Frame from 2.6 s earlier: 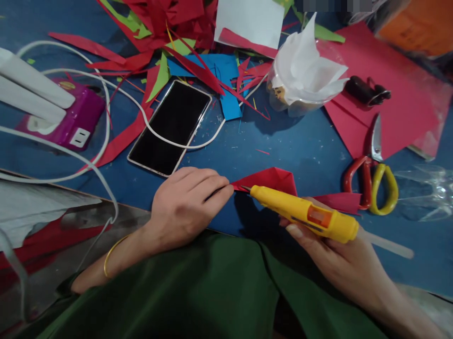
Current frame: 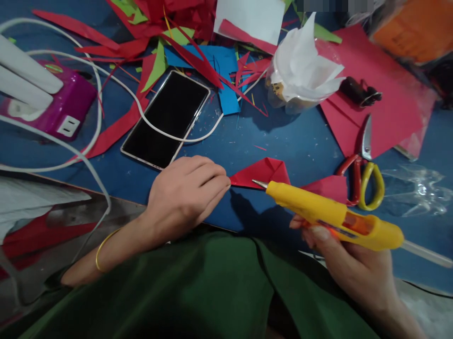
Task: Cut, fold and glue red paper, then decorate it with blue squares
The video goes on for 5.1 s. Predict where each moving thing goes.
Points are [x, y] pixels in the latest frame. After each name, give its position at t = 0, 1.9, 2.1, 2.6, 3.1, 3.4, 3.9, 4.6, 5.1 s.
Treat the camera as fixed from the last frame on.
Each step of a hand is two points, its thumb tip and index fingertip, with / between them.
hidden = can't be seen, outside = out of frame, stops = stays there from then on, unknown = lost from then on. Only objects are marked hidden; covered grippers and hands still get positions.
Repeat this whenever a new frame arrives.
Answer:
yellow hot glue gun: [336, 217] [452, 191] outside stops
folded red paper piece: [285, 180] [293, 188] [292, 188] [292, 188] [293, 189] [294, 188] [292, 187] [303, 188] [302, 181]
left hand: [227, 185]/[228, 185] [240, 206]/[242, 183] [246, 212]/[243, 183] [254, 226]/[250, 188] [269, 233]/[265, 188] [269, 232]/[268, 188] [272, 241]/[274, 194] [282, 198]/[287, 182] [293, 183]/[289, 183]
right hand: [302, 221]/[296, 226] outside [318, 223]/[332, 196] [285, 226]/[296, 193] [286, 225]/[296, 194] [286, 225]/[295, 194] [288, 231]/[297, 200] [361, 207]/[362, 193] [360, 183]/[360, 179]

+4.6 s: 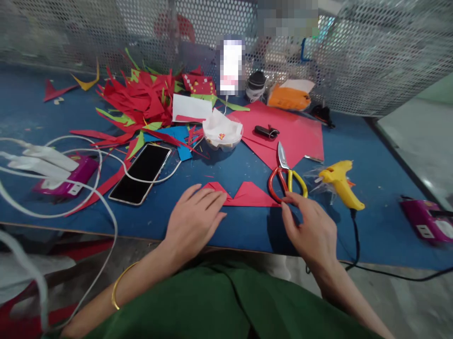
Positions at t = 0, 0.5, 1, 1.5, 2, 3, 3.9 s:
folded red paper piece: [236, 199] [238, 194] [231, 190] [232, 195] [239, 195] [235, 201] [234, 195]
scissors with red and yellow handles: [285, 171] [282, 169] [281, 160] [284, 163] stops
left hand: [223, 209]/[226, 197] [228, 197]/[232, 198] [219, 191]/[222, 192] [224, 195]/[224, 197] [218, 189]/[224, 191] [227, 234]/[235, 227] [233, 222]/[230, 224]
right hand: [282, 204]/[282, 194] [287, 187]/[288, 185] [283, 175]/[288, 172] [245, 200]/[239, 197] [295, 208]/[299, 197] [254, 222]/[242, 214] [246, 219]/[247, 214]

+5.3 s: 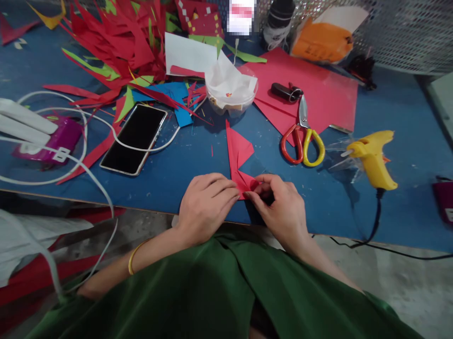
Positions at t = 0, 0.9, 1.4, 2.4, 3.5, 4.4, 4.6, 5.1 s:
left hand: [239, 194]/[240, 192] [244, 224]/[243, 194] [240, 209]/[243, 202] [235, 215]/[246, 204] [235, 203]/[240, 197] [237, 214]/[240, 194] [236, 214]/[241, 196] [238, 201]/[235, 176]
right hand: [249, 190]/[254, 183] [252, 214]/[245, 200] [249, 216]/[239, 197] [250, 223]/[247, 200] [249, 213]/[239, 199] [250, 217]/[243, 198] [253, 218]/[247, 200] [255, 162]/[245, 153]

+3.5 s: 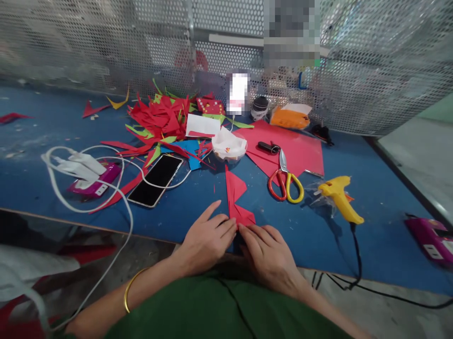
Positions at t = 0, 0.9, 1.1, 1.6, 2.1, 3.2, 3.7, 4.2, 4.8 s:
folded red paper piece: [236, 199] [236, 200] [235, 200] [235, 202] [237, 203] [236, 177] [243, 201] [246, 208] [248, 207]
left hand: [234, 233]/[238, 228] [235, 244]/[238, 225] [234, 243]/[239, 227] [236, 232]/[233, 209] [233, 232]/[227, 219] [206, 194]/[197, 183] [247, 209]/[238, 204] [237, 210]/[240, 205] [246, 232]/[245, 230]
right hand: [246, 243]/[237, 230] [246, 247]/[240, 228] [250, 248]/[244, 230] [248, 197]/[240, 191] [232, 181]/[225, 186] [253, 183]/[250, 182] [267, 209]/[260, 201] [258, 228]/[248, 224] [263, 230]/[257, 230]

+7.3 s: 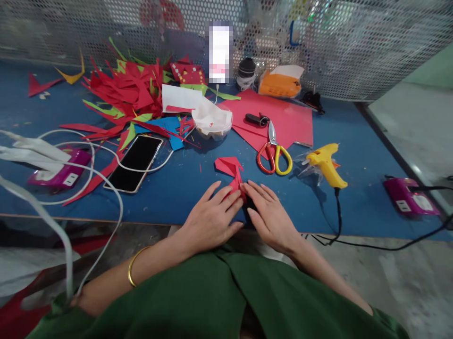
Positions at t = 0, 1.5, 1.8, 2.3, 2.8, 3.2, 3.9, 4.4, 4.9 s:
left hand: [243, 222]/[244, 200] [238, 230]/[238, 205] [236, 229]/[238, 206] [235, 229]/[238, 206] [236, 228]/[235, 207] [233, 229]/[237, 209] [234, 228]/[241, 207] [236, 227]/[239, 207] [241, 195]/[234, 169]
right hand: [250, 210]/[242, 187] [247, 226]/[243, 203] [248, 225]/[243, 202] [246, 224]/[242, 203] [247, 224]/[243, 200] [247, 225]/[243, 200] [243, 220]/[240, 195] [241, 219]/[239, 193] [240, 215]/[238, 193]

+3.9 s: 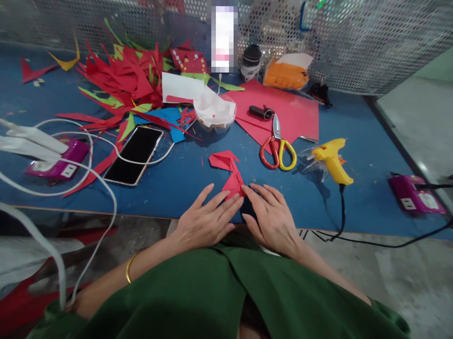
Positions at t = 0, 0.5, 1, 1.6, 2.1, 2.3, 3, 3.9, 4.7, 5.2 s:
folded red paper piece: [231, 174] [231, 174] [231, 174] [231, 176] [232, 179] [232, 179] [234, 162] [232, 161] [226, 136] [229, 136]
left hand: [235, 222]/[242, 201] [238, 222]/[241, 202] [243, 189]/[236, 163] [242, 195]/[238, 170] [243, 196]/[237, 171] [242, 193]/[237, 172] [235, 133]/[230, 141] [228, 131]/[225, 137] [212, 114]/[210, 119] [214, 112]/[212, 119]
right hand: [244, 214]/[242, 189] [242, 213]/[241, 187] [241, 209]/[239, 187] [246, 207]/[240, 187] [229, 151]/[223, 150] [227, 155]/[226, 153] [236, 134]/[240, 130] [230, 141]/[236, 140] [243, 126]/[234, 135] [238, 137]/[240, 139]

